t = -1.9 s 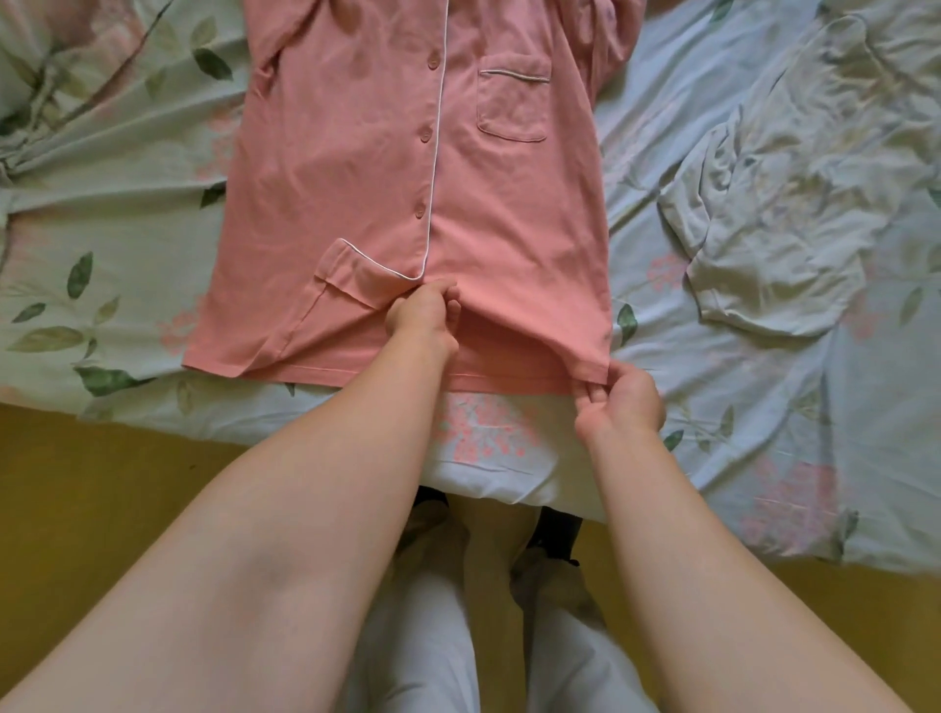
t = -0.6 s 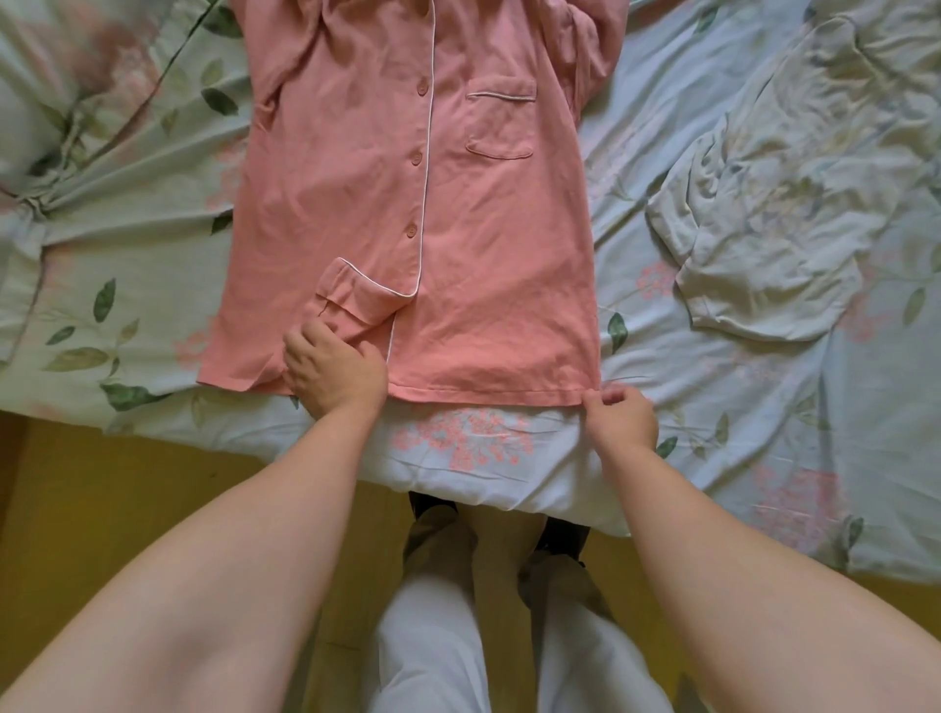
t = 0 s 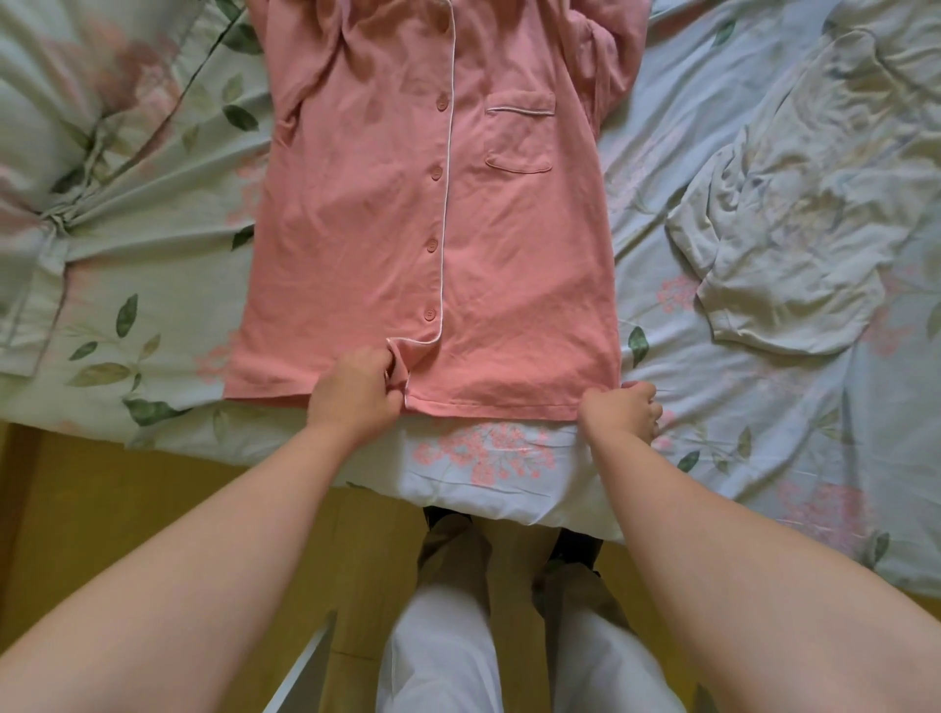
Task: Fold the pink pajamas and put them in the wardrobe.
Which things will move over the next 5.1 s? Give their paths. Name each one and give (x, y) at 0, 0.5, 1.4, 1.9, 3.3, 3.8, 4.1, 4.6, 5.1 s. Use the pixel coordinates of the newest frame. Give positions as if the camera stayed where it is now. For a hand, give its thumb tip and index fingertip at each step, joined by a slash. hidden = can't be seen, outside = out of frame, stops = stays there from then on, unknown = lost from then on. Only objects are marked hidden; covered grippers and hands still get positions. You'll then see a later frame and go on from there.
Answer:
pink pajama top: (437, 179) (436, 182) (436, 186) (426, 256) (460, 268) (488, 289) (501, 278) (517, 270) (511, 271)
left hand: (394, 386)/(389, 373) (384, 392)/(385, 379) (235, 412)/(237, 408) (216, 521)/(214, 492) (629, 178)/(603, 102) (640, 196)/(621, 102) (649, 189)/(634, 90) (691, 183)/(699, 92) (685, 184)/(672, 103)
right hand: (604, 401)/(627, 392) (603, 402)/(619, 405) (613, 421)/(618, 413) (627, 526)/(622, 502) (734, 141)/(735, 129) (825, 96)/(805, 112) (856, 108)/(867, 104) (906, 168)/(925, 143) (924, 196)/(916, 178)

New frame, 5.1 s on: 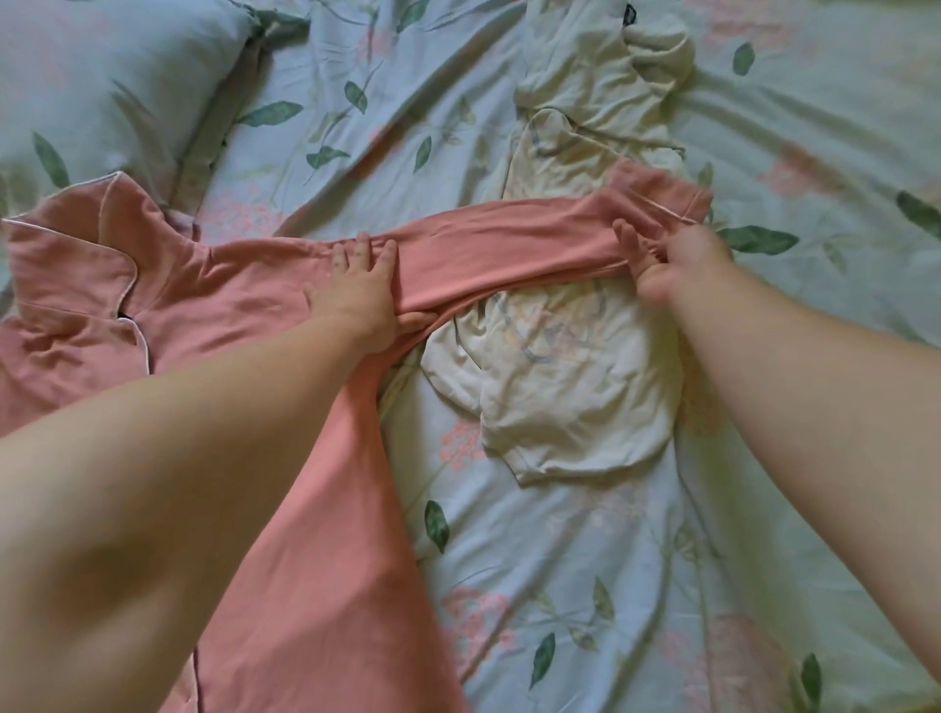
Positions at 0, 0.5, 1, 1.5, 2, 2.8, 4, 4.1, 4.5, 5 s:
pink pajama top: (250, 500) (213, 439) (151, 490) (127, 558) (157, 534) (150, 534) (170, 508) (160, 524) (163, 502) (156, 504)
left hand: (432, 315)/(387, 239) (438, 338)/(406, 324) (407, 347)/(406, 357) (63, 572)/(68, 551) (82, 636)/(88, 632) outside outside outside outside outside
right hand: (675, 249)/(664, 228) (673, 180)/(673, 192) (535, 123)/(546, 109) (9, 693)/(7, 662) (102, 692)/(96, 638) (169, 412)/(175, 378) (134, 411)/(124, 394) (72, 460)/(85, 444) (27, 427)/(48, 408) (30, 410)/(12, 369)

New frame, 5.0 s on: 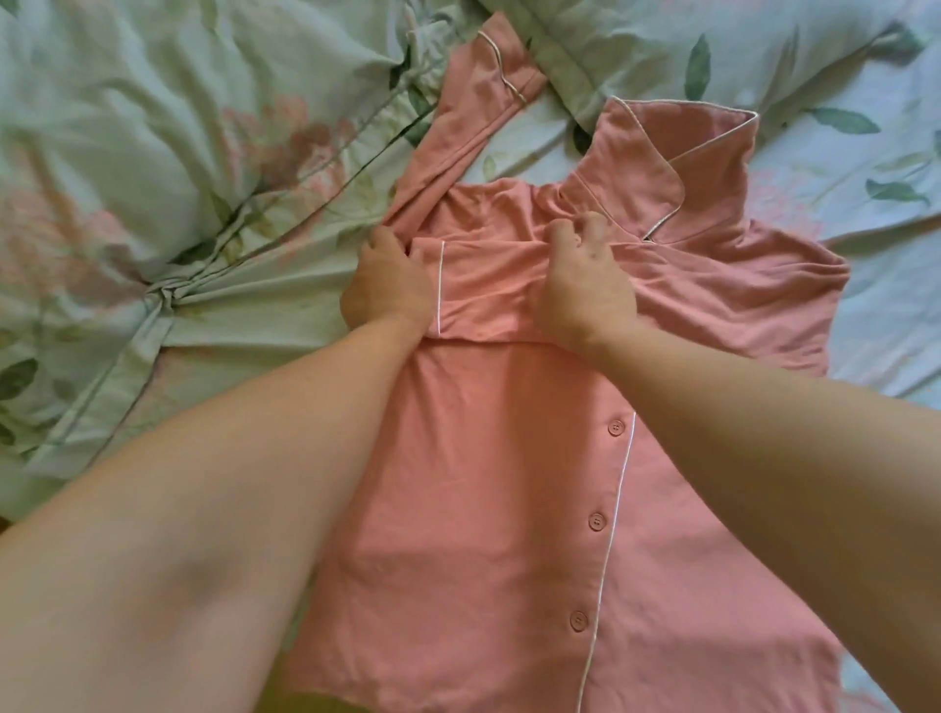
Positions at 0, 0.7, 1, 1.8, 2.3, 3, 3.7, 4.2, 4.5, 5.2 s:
pink pajama top: (603, 429) (591, 453) (597, 448) (605, 458) (609, 456) (594, 424) (598, 393) (603, 405) (611, 412) (615, 461)
left hand: (418, 243)/(389, 247) (433, 286)/(411, 298) (414, 327)/(405, 346) (402, 372)/(389, 385) (403, 388)/(371, 375) (380, 250)/(375, 266) (346, 147)/(377, 147) (305, 147)/(323, 151) (493, 142)/(489, 154) (475, 366)/(450, 374)
right hand: (549, 282)/(549, 236) (521, 373)/(520, 335) (604, 344)/(600, 296) (867, 435)/(851, 419) (734, 455)/(735, 438) (552, 420)/(549, 450) (550, 414)/(547, 439) (550, 416)/(546, 445) (554, 419)/(548, 441) (618, 371)/(601, 282)

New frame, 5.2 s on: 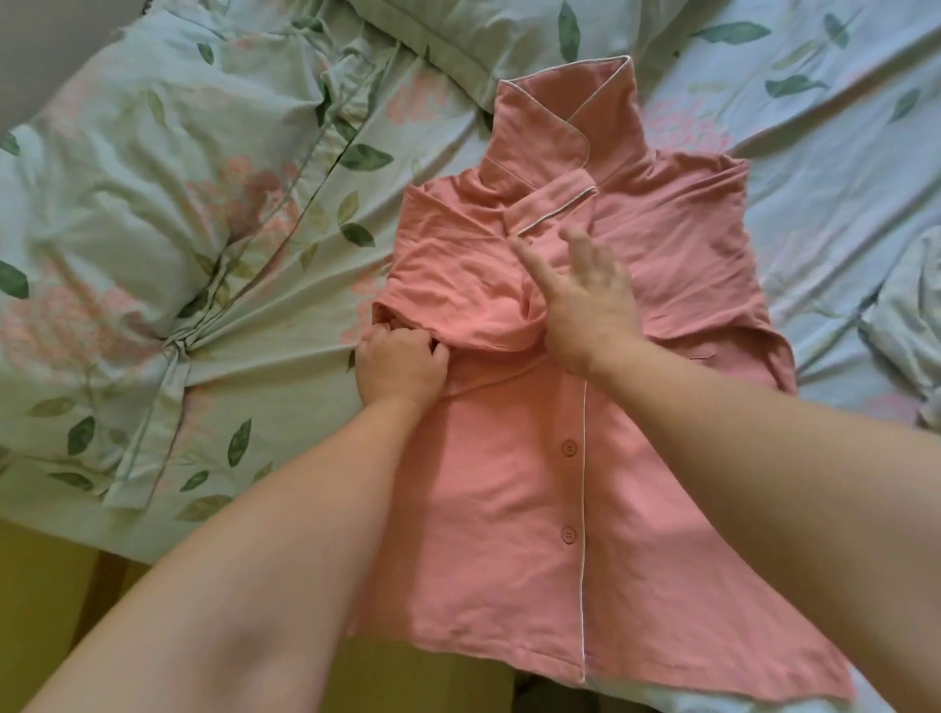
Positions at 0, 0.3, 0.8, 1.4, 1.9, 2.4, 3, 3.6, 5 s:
pink pajama top: (573, 394) (572, 396) (576, 394) (569, 387) (583, 388) (578, 391) (573, 388) (568, 384) (570, 442)
left hand: (437, 342)/(420, 354) (443, 309)/(426, 326) (464, 300)/(447, 280) (457, 313)/(435, 295) (404, 282)/(410, 299) (437, 316)/(428, 327) (415, 243)/(381, 254) (403, 271)/(385, 299) (451, 356)/(433, 349)
right hand: (554, 314)/(518, 241) (563, 340)/(557, 310) (561, 273)/(553, 269) (726, 269)/(715, 261) (737, 309)/(756, 279) (754, 305)/(780, 297) (737, 215)/(772, 219) (738, 248)/(756, 285) (716, 333)/(772, 339)

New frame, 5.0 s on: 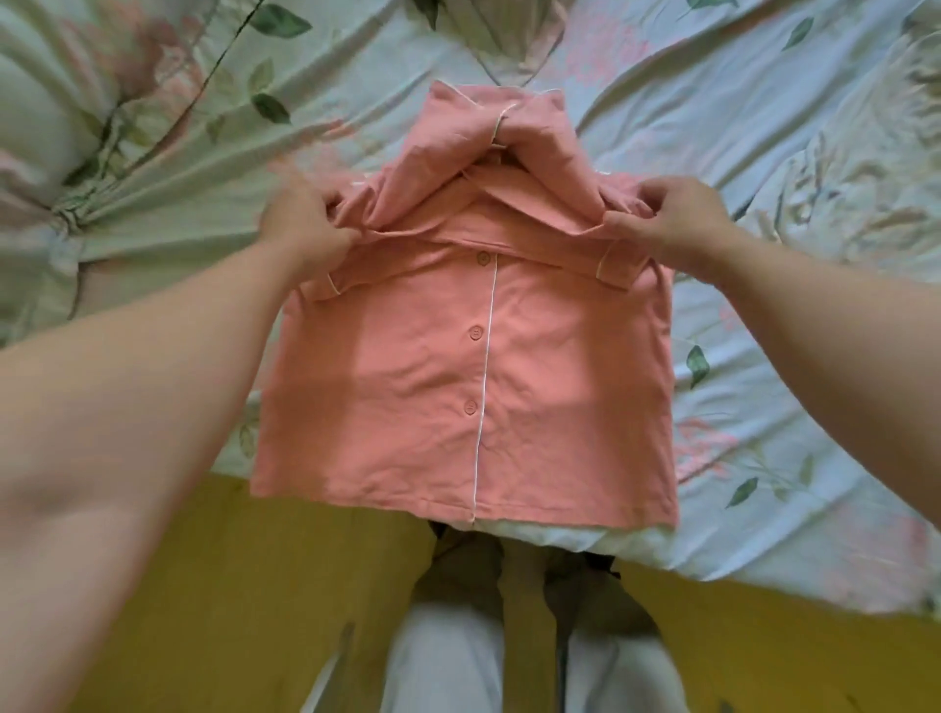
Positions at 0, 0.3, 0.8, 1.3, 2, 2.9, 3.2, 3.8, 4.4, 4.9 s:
pink pajama top: (473, 323) (473, 383) (475, 388) (471, 395) (469, 392) (474, 393) (473, 371) (472, 367) (474, 374) (478, 374)
left hand: (365, 238)/(347, 231) (291, 380)/(294, 380) (359, 460)/(352, 410) (406, 446)/(397, 433) (385, 488)/(387, 478) (311, 287)/(295, 306) (302, 220)/(290, 244) (333, 233)/(325, 181) (338, 271)/(334, 266) (341, 223)/(322, 237)
right hand: (605, 225)/(648, 231) (647, 388)/(670, 389) (582, 455)/(606, 423) (541, 448)/(543, 430) (555, 529)/(549, 507) (629, 295)/(629, 319) (638, 234)/(640, 261) (638, 230)/(648, 204) (611, 237)/(604, 244) (603, 245)/(596, 244)

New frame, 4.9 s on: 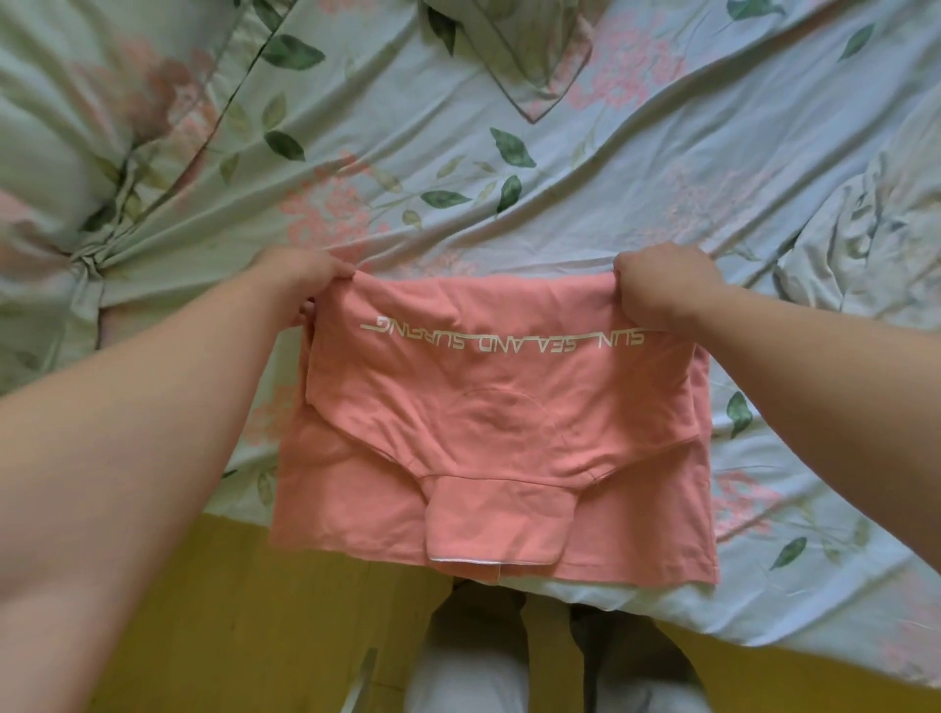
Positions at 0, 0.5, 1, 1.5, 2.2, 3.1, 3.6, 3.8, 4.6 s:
pink pajama top: (500, 422) (501, 419) (496, 425) (501, 389) (490, 452) (503, 447) (492, 451) (509, 467) (565, 543)
left hand: (356, 267)/(338, 280) (309, 272)/(298, 285) (361, 305)/(374, 300) (337, 298)/(345, 271) (371, 479)/(375, 460) (390, 404)/(365, 356) (542, 448)/(511, 390) (545, 447)/(511, 388) (506, 489)/(555, 530)
right hand: (634, 284)/(626, 283) (646, 276)/(634, 274) (654, 303)/(646, 300) (697, 291)/(698, 274) (619, 525)/(621, 487) (646, 425)/(684, 379) (671, 430)/(681, 454) (706, 444)/(705, 471) (488, 529)/(512, 514)

